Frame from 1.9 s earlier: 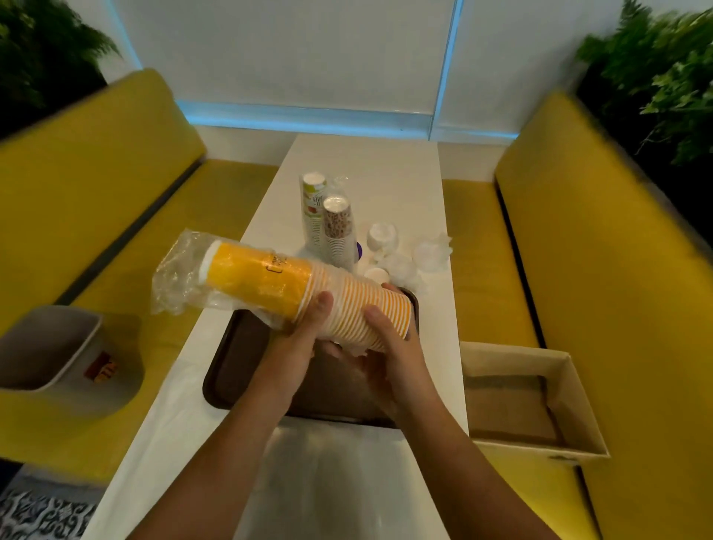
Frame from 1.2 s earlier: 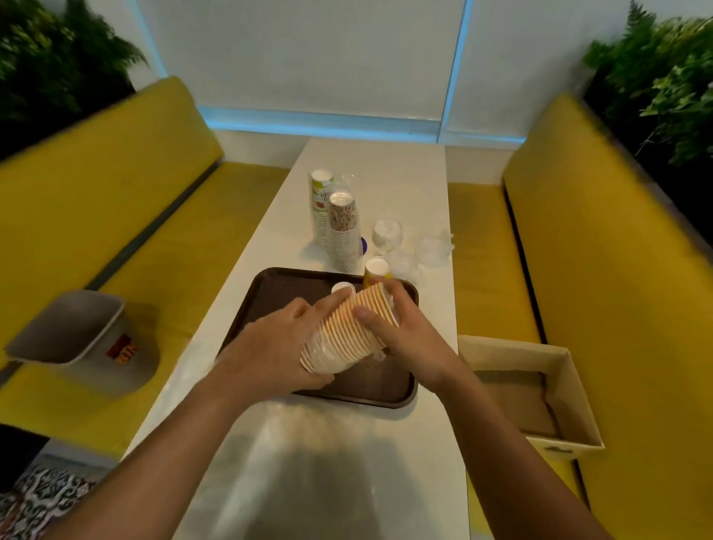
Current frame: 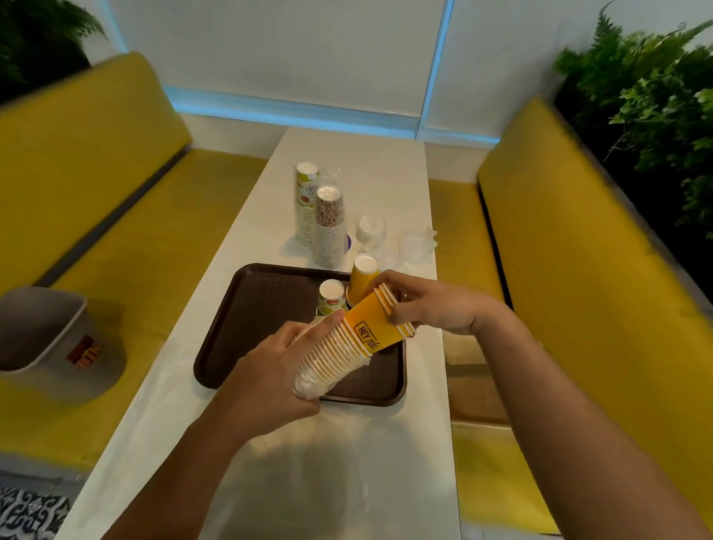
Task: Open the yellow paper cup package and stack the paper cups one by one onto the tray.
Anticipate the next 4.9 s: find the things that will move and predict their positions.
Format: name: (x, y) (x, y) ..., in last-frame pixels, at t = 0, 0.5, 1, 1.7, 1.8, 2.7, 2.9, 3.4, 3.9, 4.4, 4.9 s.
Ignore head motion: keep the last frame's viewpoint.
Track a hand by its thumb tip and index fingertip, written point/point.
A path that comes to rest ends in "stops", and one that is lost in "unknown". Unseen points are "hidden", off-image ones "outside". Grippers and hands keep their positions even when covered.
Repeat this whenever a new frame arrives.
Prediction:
stack of yellow paper cups in plastic sleeve: (323, 365) (317, 353) (303, 331) (304, 322) (307, 323) (310, 342) (310, 343) (297, 331) (288, 317) (306, 319) (356, 350)
small bunch of yellow paper cups: (377, 320) (382, 324) (397, 226) (365, 276) (367, 277) (368, 270) (368, 268) (368, 268) (368, 268) hidden hidden
small bunch of yellow paper cups: hidden hidden hidden hidden hidden (359, 294) (366, 301) (388, 223) (380, 224) (371, 262) (371, 262)
left hand: (330, 400)/(328, 313) (323, 391)/(319, 301) (321, 362)/(301, 273) (323, 354)/(301, 271) (325, 355)/(303, 272) (324, 376)/(313, 285) (323, 378)/(311, 287) (314, 365)/(294, 274) (308, 349)/(283, 267) (335, 330)/(302, 253) (383, 271)/(334, 249)
right hand: (380, 319)/(364, 295) (406, 353)/(383, 305) (372, 258)/(388, 235) (364, 270)/(371, 243) (368, 274)/(371, 254) (365, 286)/(352, 254) (381, 311)/(356, 269) (390, 269)/(393, 225) (359, 246)/(386, 223) (376, 271)/(374, 258) (341, 383)/(356, 327)

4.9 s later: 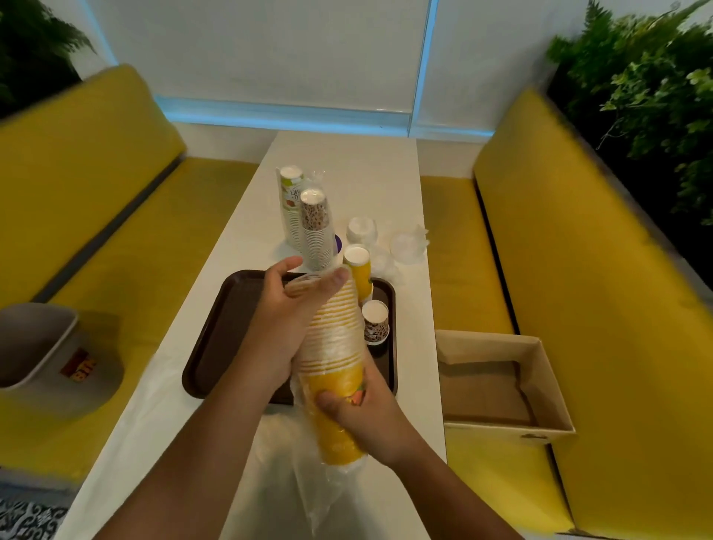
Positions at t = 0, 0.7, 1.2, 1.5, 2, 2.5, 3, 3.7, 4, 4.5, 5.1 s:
stack of yellow paper cups in plastic sleeve: (331, 359) (352, 350) (327, 351) (314, 350) (286, 341) (254, 308) (253, 312) (283, 326) (289, 339) (272, 356) (274, 333)
small bunch of yellow paper cups: hidden hidden hidden (356, 307) (332, 303) (339, 213) (354, 229) (339, 245) stops
small bunch of yellow paper cups: hidden hidden hidden hidden hidden hidden hidden hidden (326, 297) (329, 292) (365, 219)
left hand: (350, 277)/(308, 255) (380, 323)/(324, 266) (362, 373)/(332, 285) (345, 378)/(319, 290) (313, 371)/(294, 288) (284, 327)/(257, 257) (280, 319)/(250, 260) (318, 339)/(298, 292) (323, 352)/(301, 299) (306, 343)/(288, 305) (300, 313)/(279, 283)
right hand: (315, 394)/(334, 333) (335, 394)/(356, 312) (362, 316)/(350, 276) (373, 307)/(349, 255) (366, 317)/(345, 272) (353, 264)/(363, 217) (340, 256)/(371, 230) (306, 296)/(305, 306) (331, 269)/(326, 282) (360, 292)/(363, 232) (352, 256)/(366, 222)

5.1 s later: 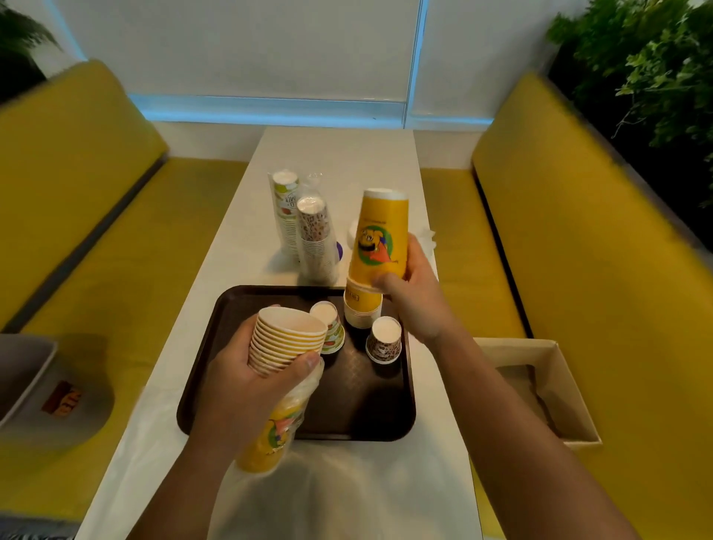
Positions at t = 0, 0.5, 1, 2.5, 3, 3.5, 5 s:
stack of yellow paper cups in plastic sleeve: (281, 384) (280, 384) (282, 382) (284, 371) (273, 367) (273, 373) (353, 473)
small bunch of yellow paper cups: (380, 239) (364, 269) (357, 277) (357, 277) (357, 277) hidden hidden
small bunch of yellow paper cups: hidden hidden hidden (363, 243) (374, 215) (365, 256) (407, 306)
left hand: (310, 357)/(282, 321) (308, 358)/(282, 319) (327, 370)/(299, 320) (309, 355)/(278, 305) (299, 347)/(267, 304) (300, 351)/(269, 314) (389, 405)/(350, 365)
right hand: (364, 280)/(377, 238) (349, 289)/(387, 231) (314, 342)/(312, 343) (359, 293)/(380, 238) (354, 248)/(392, 221) (347, 286)/(381, 255) (436, 384)/(427, 311)

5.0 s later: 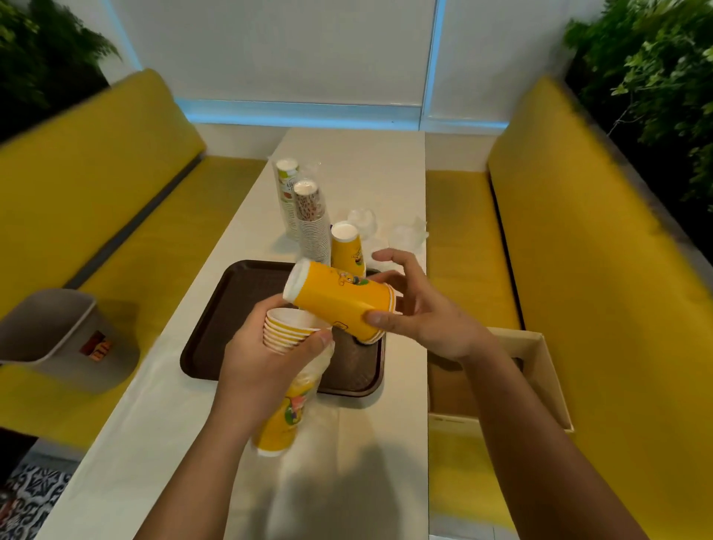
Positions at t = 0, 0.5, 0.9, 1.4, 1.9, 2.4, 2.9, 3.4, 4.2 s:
stack of yellow paper cups in plastic sleeve: (290, 381) (273, 367) (245, 350) (264, 333) (323, 316) (339, 311) (341, 333) (317, 363) (258, 358)
small bunch of yellow paper cups: (341, 299) (360, 209) (351, 214) (338, 238) stops
small bunch of yellow paper cups: hidden hidden hidden hidden hidden hidden hidden (308, 297) (292, 275)
left hand: (325, 332)/(300, 301) (303, 324)/(276, 288) (271, 311)/(250, 279) (287, 285)/(267, 257) (334, 266)/(315, 262) (363, 299)/(347, 286) (362, 287)/(338, 274) (352, 319)/(331, 292) (281, 306)/(264, 286)
right hand: (365, 317)/(369, 263) (335, 242)/(365, 199) (325, 232)/(361, 204) (339, 270)/(356, 252) (321, 331)/(337, 298) (351, 317)/(377, 276) (382, 304)/(393, 269) (339, 273)/(334, 281) (345, 277)/(351, 236)

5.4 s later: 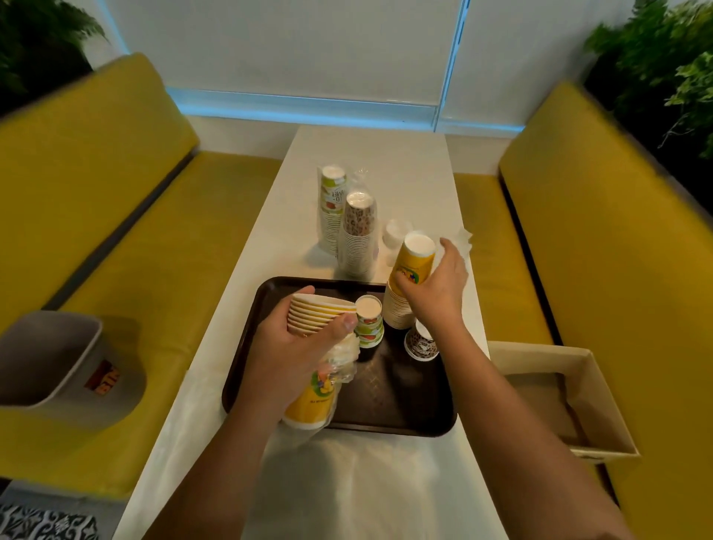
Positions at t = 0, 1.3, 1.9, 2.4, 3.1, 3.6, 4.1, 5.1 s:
stack of yellow paper cups in plastic sleeve: (317, 362) (319, 365) (317, 363) (327, 374) (322, 375) (321, 366) (318, 368) (346, 345)
small bunch of yellow paper cups: hidden (379, 298) (432, 217) (415, 257) (415, 257) (415, 257) (415, 257) hidden
small bunch of yellow paper cups: hidden hidden hidden hidden (359, 303) (382, 305) (439, 215) (427, 264)
left hand: (346, 315)/(316, 283) (350, 322)/(321, 288) (345, 319)/(317, 286) (369, 341)/(340, 297) (359, 337)/(329, 301) (355, 326)/(323, 285) (347, 323)/(314, 281) (376, 306)/(352, 303)
right hand: (396, 274)/(439, 243) (392, 335)/(403, 262) (400, 242)/(446, 206) (341, 320)/(338, 322) (405, 270)/(390, 277) (388, 345)/(399, 270) (404, 244)/(450, 201) (358, 340)/(368, 304)

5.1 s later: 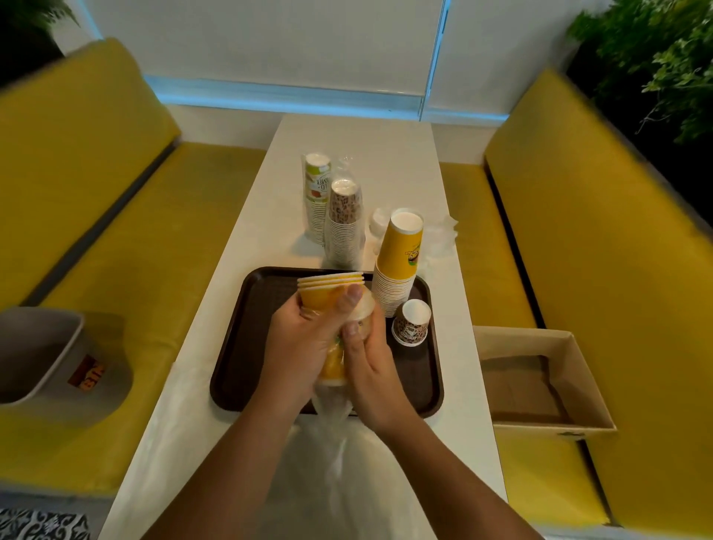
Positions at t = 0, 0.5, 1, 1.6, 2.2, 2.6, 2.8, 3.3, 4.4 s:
stack of yellow paper cups in plastic sleeve: (332, 328) (333, 339) (328, 349) (304, 327) (313, 335) (321, 337) (322, 339) (311, 339) (312, 343)
yellow paper cup: hidden hidden (373, 283) (399, 202) (398, 242) (400, 225) (400, 225) (400, 225) hidden
yellow paper cup: hidden hidden hidden hidden hidden hidden (335, 298) (346, 269) (401, 241)
left hand: (361, 288)/(338, 287) (374, 309)/(350, 299) (363, 327)/(347, 306) (330, 290)/(310, 284) (337, 306)/(324, 296) (351, 316)/(334, 301) (355, 323)/(338, 306) (339, 310)/(322, 289) (334, 309)/(318, 285)
right hand: (343, 323)/(354, 288) (364, 285)/(351, 294) (385, 251)/(388, 259) (377, 242)/(437, 149) (390, 255)/(413, 217) (348, 273)/(346, 292) (337, 283)/(341, 291) (380, 256)/(393, 245) (387, 247)/(415, 227)

